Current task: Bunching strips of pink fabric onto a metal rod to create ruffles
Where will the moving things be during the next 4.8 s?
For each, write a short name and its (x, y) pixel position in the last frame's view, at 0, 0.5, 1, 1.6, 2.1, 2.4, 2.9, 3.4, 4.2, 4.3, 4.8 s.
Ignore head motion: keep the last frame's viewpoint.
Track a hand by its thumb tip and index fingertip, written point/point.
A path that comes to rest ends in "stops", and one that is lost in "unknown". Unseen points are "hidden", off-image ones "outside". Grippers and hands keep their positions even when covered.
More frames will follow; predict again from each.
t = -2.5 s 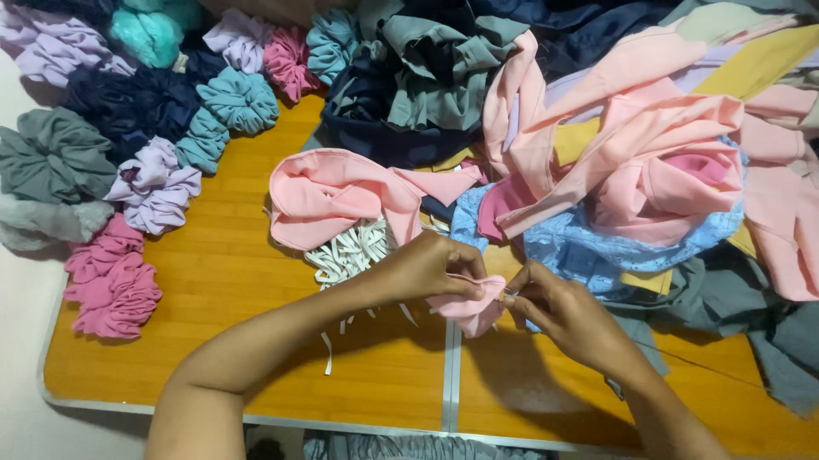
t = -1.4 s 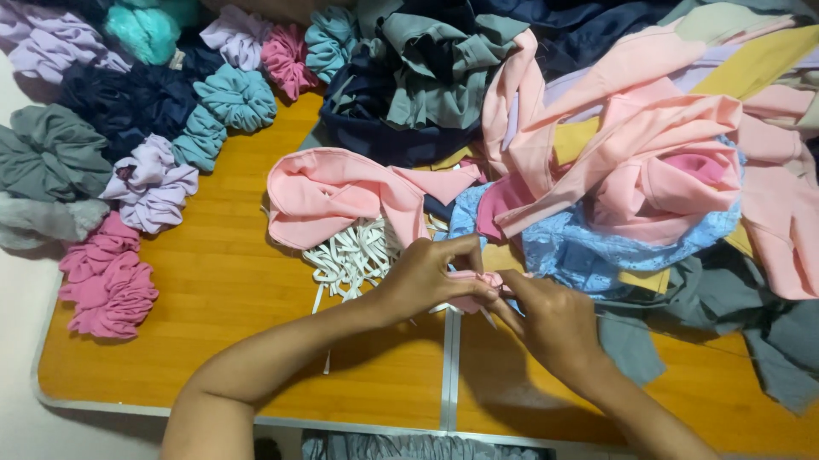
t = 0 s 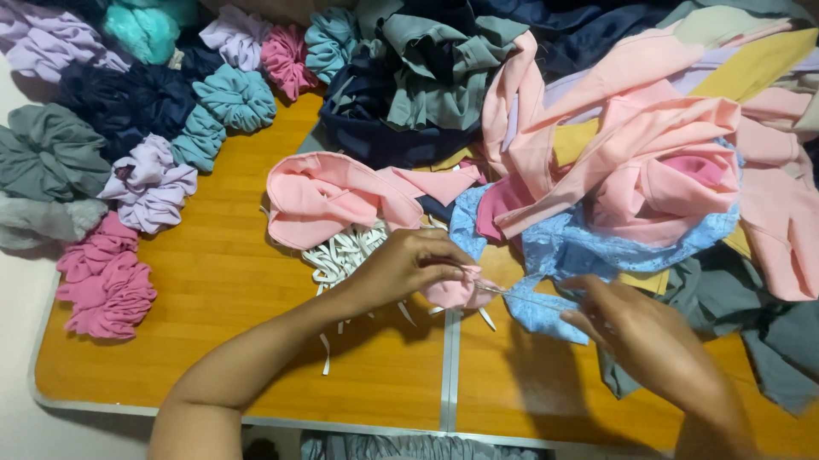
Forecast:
thin metal rod: (576, 310) (582, 307) (582, 313) (581, 328) (592, 323) (591, 319) (586, 317) (585, 318) (589, 318) (587, 316) (595, 322)
left hand: (463, 276)/(474, 266) (464, 282)/(466, 274) (434, 294)/(447, 287) (514, 340)/(484, 297) (458, 299)/(435, 259) (457, 283)/(450, 274) (482, 333)/(473, 277) (523, 334)/(501, 273) (477, 266)/(467, 267) (494, 272)/(480, 272) (455, 288)/(441, 251)
right hand: (567, 323)/(569, 291) (594, 323)/(577, 316) (597, 331)/(578, 321) (595, 345)/(570, 335) (611, 346)/(585, 333) (608, 342)/(582, 324) (594, 334)/(572, 323) (588, 332)/(567, 319) (598, 331)/(576, 322) (593, 329)/(571, 320) (607, 333)/(582, 323)

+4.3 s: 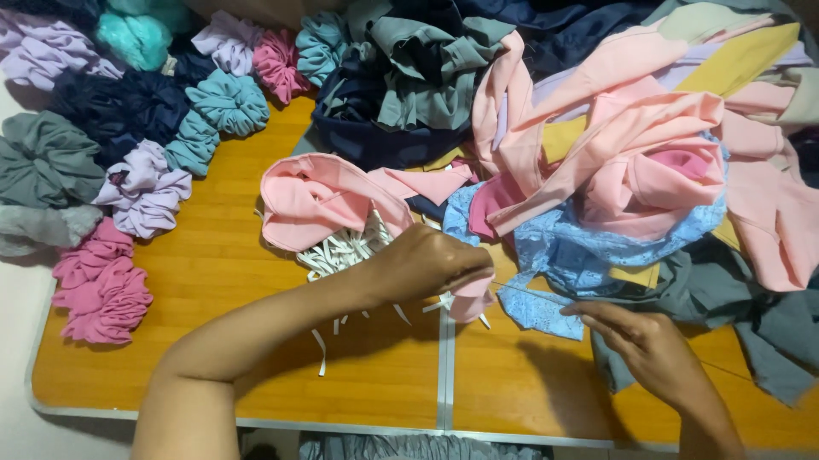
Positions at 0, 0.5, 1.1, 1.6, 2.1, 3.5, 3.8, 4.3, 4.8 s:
pink fabric strip: (365, 198) (354, 200) (358, 211) (359, 221) (426, 245) (366, 223) (370, 227) (362, 212) (375, 225)
left hand: (488, 269)/(474, 269) (450, 285)/(435, 249) (470, 262)/(470, 275) (530, 341)/(499, 285) (437, 227)/(431, 230) (467, 315)/(453, 296) (480, 311)/(479, 305) (473, 308)/(465, 247) (493, 318)/(470, 287)
right hand: (588, 323)/(567, 315) (602, 327)/(578, 318) (587, 324)/(563, 316) (565, 320)/(545, 312) (581, 320)/(559, 315) (576, 328)/(553, 321) (567, 328)/(545, 318) (569, 320)/(561, 317) (559, 318)/(554, 315)

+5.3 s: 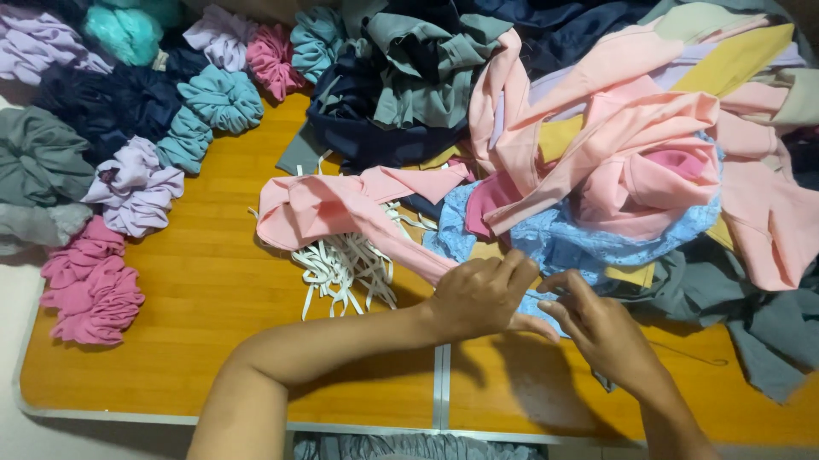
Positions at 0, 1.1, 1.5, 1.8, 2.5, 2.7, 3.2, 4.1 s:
pink fabric strip: (377, 227) (376, 230) (445, 251) (374, 237) (444, 246) (460, 272) (393, 255) (367, 233)
thin metal rod: (582, 316) (583, 313) (580, 301) (581, 307) (591, 303) (585, 304) (581, 306) (555, 299)
left hand: (559, 341)/(521, 274) (567, 325)/(549, 267) (461, 279)/(443, 243) (507, 313)/(482, 270) (449, 247)/(426, 240) (454, 292)/(443, 266) (540, 320)/(502, 280) (461, 275)/(447, 273)
right hand: (544, 307)/(545, 294) (552, 304)/(552, 290) (588, 315)/(574, 304) (570, 313)/(552, 303) (609, 322)/(585, 307) (600, 323)/(579, 310) (573, 316)/(563, 305) (537, 343)/(549, 252)

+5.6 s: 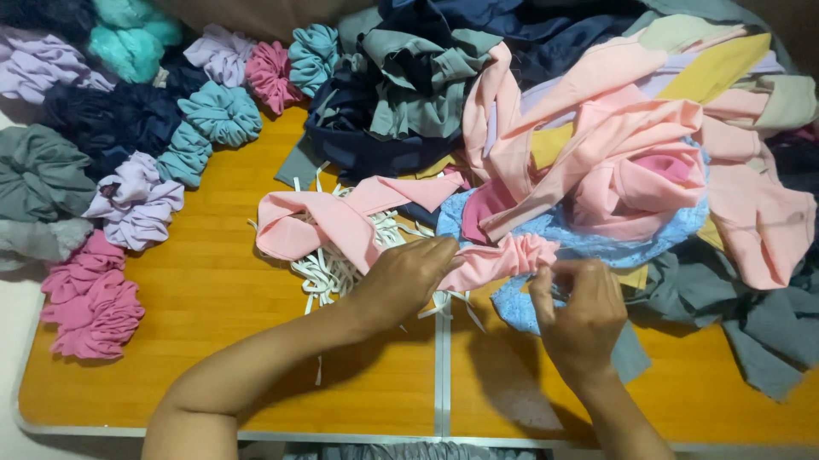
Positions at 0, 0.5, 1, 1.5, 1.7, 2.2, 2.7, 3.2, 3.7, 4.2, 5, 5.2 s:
pink fabric strip: (365, 245) (438, 265) (443, 260) (449, 260) (389, 240) (432, 265) (397, 255) (379, 239) (467, 274) (407, 250) (388, 242) (401, 247)
thin metal rod: (576, 254) (590, 251) (638, 259) (605, 299) (608, 296) (619, 303) (619, 307) (630, 310) (637, 308) (597, 297) (609, 290) (591, 296)
left hand: (463, 262)/(443, 267) (450, 255)/(442, 256) (436, 257)/(418, 257) (429, 253)/(424, 250) (470, 251)/(453, 260) (421, 281)/(408, 255) (516, 316)/(474, 275) (496, 319)/(512, 212) (475, 288)/(456, 263) (544, 298)/(527, 247) (492, 250)/(472, 245) (506, 263)/(484, 252)
right hand: (550, 267)/(559, 276) (567, 256)/(569, 260) (611, 281)/(682, 231) (617, 311)/(616, 295) (621, 303)/(618, 289) (641, 321)/(639, 306) (632, 319)/(628, 312) (656, 317)/(642, 318) (663, 314)/(651, 306) (615, 303)/(608, 305) (618, 291)/(609, 288) (601, 297)/(594, 300)

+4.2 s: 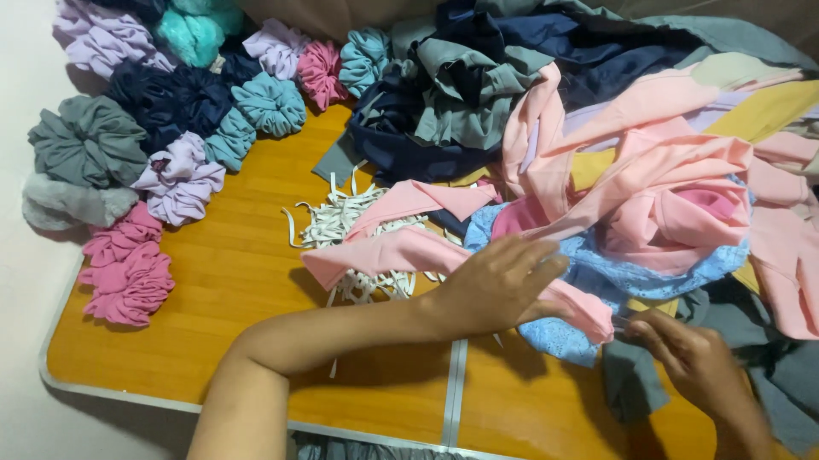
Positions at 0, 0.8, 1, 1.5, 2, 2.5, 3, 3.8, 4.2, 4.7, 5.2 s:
pink fabric strip: (442, 256) (421, 246) (433, 252) (475, 261) (435, 253) (470, 275) (487, 223) (499, 283) (427, 245) (474, 273) (510, 294)
thin metal rod: (621, 325) (633, 319) (614, 323) (636, 316) (608, 322) (652, 328) (692, 289) (629, 319) (607, 321) (631, 321) (642, 325)
left hand: (575, 318)/(563, 265) (524, 265)/(504, 257) (538, 280)/(516, 266) (456, 262)/(438, 249) (549, 328)/(541, 256) (441, 276)/(443, 261) (436, 237)/(407, 183) (474, 281)/(479, 270) (529, 333)/(526, 246) (433, 272)/(427, 246) (511, 313)/(493, 276)
right hand: (638, 333)/(631, 334) (644, 321)/(634, 317) (625, 325)/(617, 327) (658, 325)/(647, 326) (628, 326)/(619, 320) (678, 338)/(660, 339) (708, 282)/(694, 288) (646, 315)/(636, 325) (626, 316)/(622, 333) (651, 328)/(645, 342) (658, 326)/(647, 331)

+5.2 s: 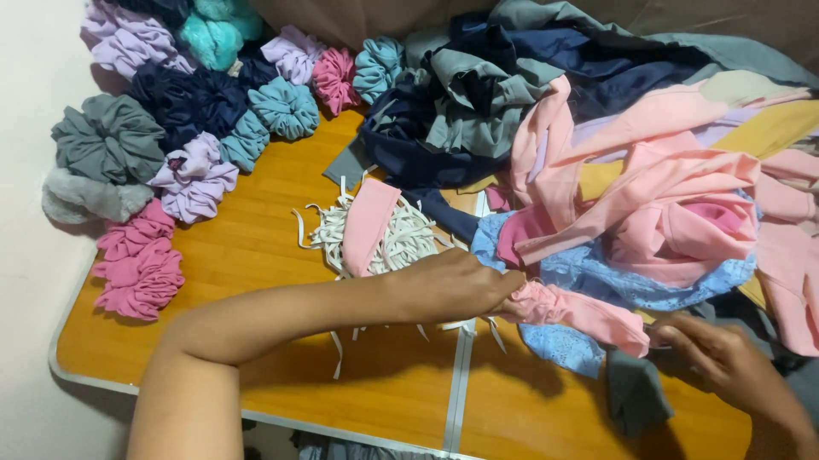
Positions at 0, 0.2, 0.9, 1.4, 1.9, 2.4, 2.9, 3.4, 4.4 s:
pink fabric strip: (518, 300) (418, 293) (422, 277) (494, 280) (481, 214) (491, 242) (433, 248) (493, 265) (494, 265)
thin metal rod: (649, 337) (631, 336) (717, 327) (777, 339) (773, 326) (770, 312) (734, 310) (737, 298) (714, 258)
left hand: (518, 320)/(502, 282) (556, 336)/(522, 293) (551, 281)/(537, 247) (388, 282)/(377, 272) (296, 116)/(305, 96) (428, 221)/(435, 172) (516, 295)/(499, 280) (473, 272)/(463, 262) (479, 271)/(486, 262)
right hand: (665, 338)/(653, 343) (638, 332)/(633, 347) (529, 303)/(556, 244) (657, 316)/(638, 292) (688, 303)/(688, 295) (627, 280)/(625, 263) (564, 291)/(563, 266) (588, 286)/(600, 260) (566, 278)/(584, 281)

